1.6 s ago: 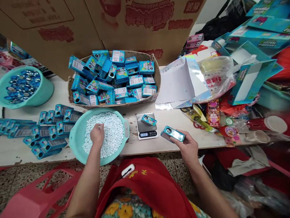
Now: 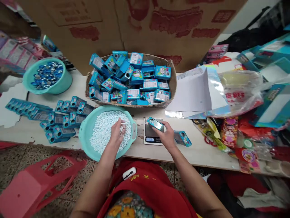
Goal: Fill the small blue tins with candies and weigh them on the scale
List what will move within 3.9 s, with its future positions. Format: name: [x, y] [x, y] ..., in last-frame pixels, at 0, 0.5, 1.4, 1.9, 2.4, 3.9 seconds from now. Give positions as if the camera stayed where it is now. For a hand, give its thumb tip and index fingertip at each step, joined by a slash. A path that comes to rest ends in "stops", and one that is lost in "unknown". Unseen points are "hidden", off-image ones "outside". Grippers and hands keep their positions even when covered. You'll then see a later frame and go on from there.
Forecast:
small blue tin: [155, 124] [122, 123] [91, 132] [60, 132] [38, 131] [38, 131]
small blue tin: [183, 139] [183, 139] [183, 139] [183, 139] [165, 128] [157, 126]
left hand: [122, 117]/[125, 122] [108, 114]/[116, 120] [78, 141]/[79, 127] unknown
right hand: [154, 127]/[158, 122] [117, 128]/[117, 121] [84, 139]/[87, 126] [169, 131]/[184, 126] [158, 130]/[165, 124] [165, 131]/[167, 125]

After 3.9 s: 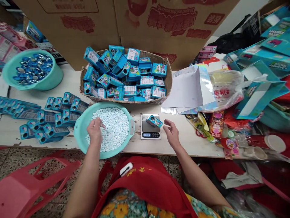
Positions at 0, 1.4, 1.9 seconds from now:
small blue tin: [155, 122] [142, 126] [155, 124]
left hand: [99, 117]/[100, 122] [106, 112]/[108, 117] [108, 127]/[106, 124]
right hand: [163, 126]/[164, 120] [142, 130]/[145, 122] [164, 127]/[167, 121]

